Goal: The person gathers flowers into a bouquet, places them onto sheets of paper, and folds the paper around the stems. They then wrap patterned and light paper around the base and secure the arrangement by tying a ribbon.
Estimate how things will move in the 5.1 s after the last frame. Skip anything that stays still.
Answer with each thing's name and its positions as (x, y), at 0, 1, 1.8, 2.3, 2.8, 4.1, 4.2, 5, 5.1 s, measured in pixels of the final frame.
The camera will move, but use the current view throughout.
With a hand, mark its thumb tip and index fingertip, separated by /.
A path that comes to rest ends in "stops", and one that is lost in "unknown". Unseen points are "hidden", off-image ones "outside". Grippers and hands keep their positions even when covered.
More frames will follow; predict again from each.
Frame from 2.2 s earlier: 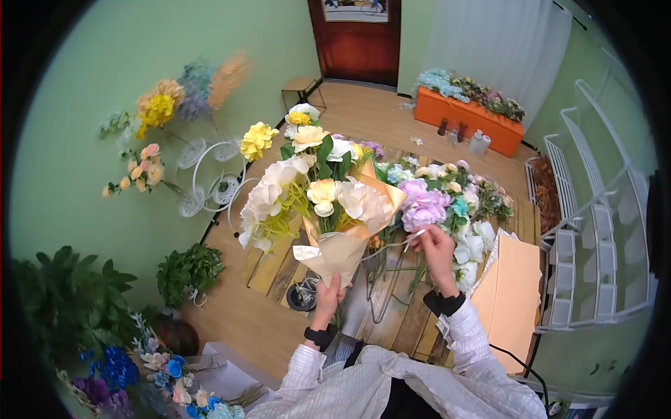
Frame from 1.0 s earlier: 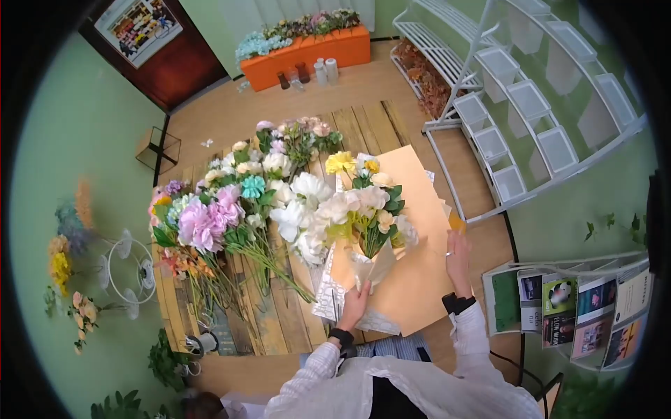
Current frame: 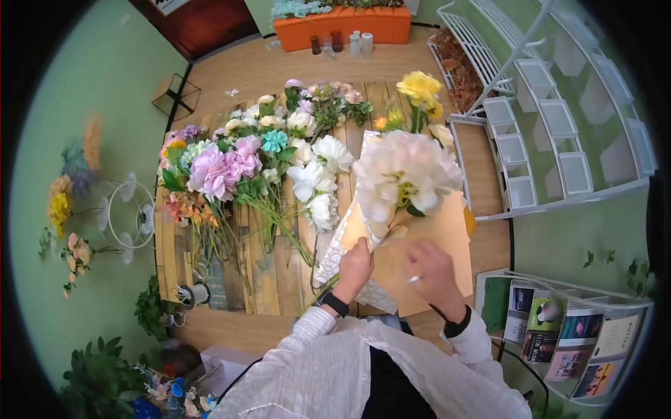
paper-wrapped bouquet of white and yellow flowers: (401, 189) (404, 199) (377, 192) (373, 192) (369, 189) (397, 206) stops
thin white ribbon: (413, 280) (376, 268) (371, 279) (400, 261) (389, 257) (382, 275) (383, 275) (394, 270) (395, 269)
left hand: (372, 250)/(363, 246) (362, 266)/(358, 256) (374, 246)/(372, 257) (365, 244)/(365, 256) (358, 235)/(360, 245) (386, 255)/(384, 250) (386, 256)/(384, 251) (385, 257)/(385, 258) (385, 257)/(384, 257)
right hand: (413, 255)/(402, 241) (376, 214)/(377, 212) (403, 267)/(401, 264) (445, 260)/(438, 267) (426, 258)/(426, 260) (388, 264)/(384, 260) (388, 264)/(384, 261) (394, 261)/(390, 260) (400, 260)/(397, 262)

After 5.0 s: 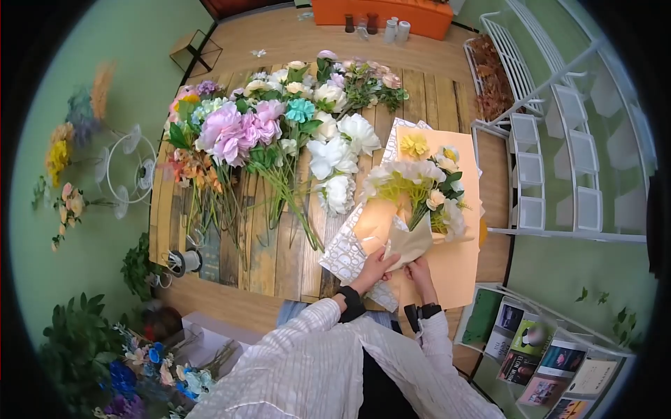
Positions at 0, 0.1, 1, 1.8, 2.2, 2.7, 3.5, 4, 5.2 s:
thin white ribbon: (403, 269) (405, 269) (390, 248) (387, 247) (387, 249) (386, 251) (383, 262) stops
left hand: (398, 255)/(397, 255) (399, 255)/(396, 254) (392, 257)/(392, 259) (389, 260)/(389, 250) (387, 256)/(384, 240) (387, 251)/(390, 252) (384, 247)/(389, 255) (373, 245)/(377, 250) (377, 256)/(377, 254)
right hand: (404, 259)/(400, 258) (411, 260)/(407, 261) (395, 235)/(393, 231) (379, 230)/(379, 229) (425, 229)/(424, 220) (386, 259)/(380, 253) (392, 258)/(387, 259) (397, 267)/(395, 267) (392, 260)/(393, 257)

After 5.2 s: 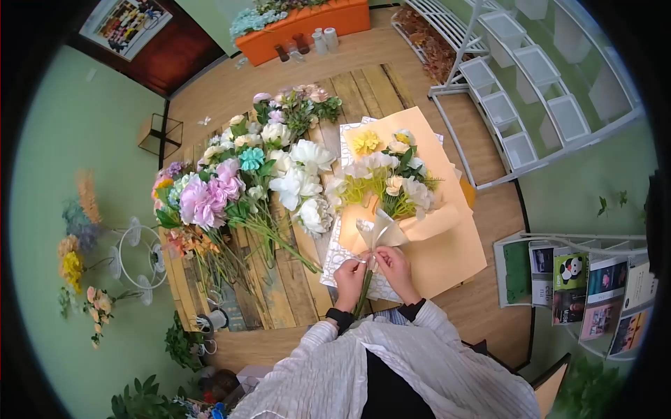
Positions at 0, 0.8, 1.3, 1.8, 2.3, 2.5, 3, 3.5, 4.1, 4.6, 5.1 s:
right hand: (378, 258)/(378, 254) (376, 257)/(375, 253) (381, 261)/(379, 254) (382, 261)/(376, 252) (384, 262)/(379, 256) (394, 266)/(389, 261) (389, 261)/(386, 257) (380, 249)/(376, 233) (373, 252)/(375, 251) (373, 256)/(373, 253) (373, 260)/(373, 255)

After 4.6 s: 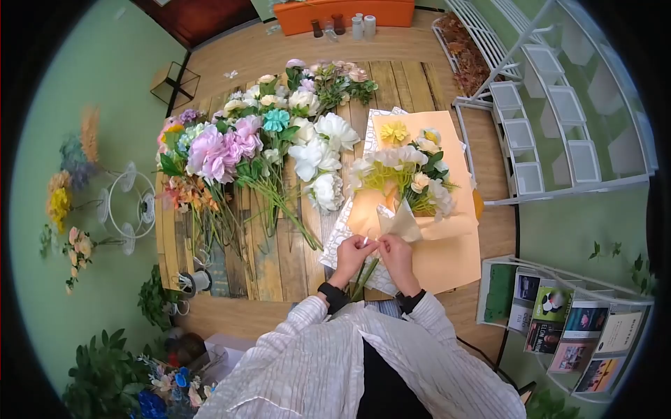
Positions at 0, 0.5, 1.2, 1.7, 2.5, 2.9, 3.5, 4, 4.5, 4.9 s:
thin white ribbon: (372, 242) (371, 241) (378, 252) (381, 253) (390, 246) stops
left hand: (374, 245)/(369, 245) (375, 242)/(374, 237) (368, 247)/(369, 250) (367, 252)/(362, 243) (384, 245)/(382, 241) (388, 247)/(386, 244) (390, 245)/(392, 243) (388, 244)/(387, 241) (389, 243)/(387, 240) (387, 249)/(384, 244)
right hand: (382, 244)/(382, 241) (381, 247)/(383, 243) (386, 243)/(388, 242) (386, 249)/(390, 246) (397, 247)/(400, 243) stops

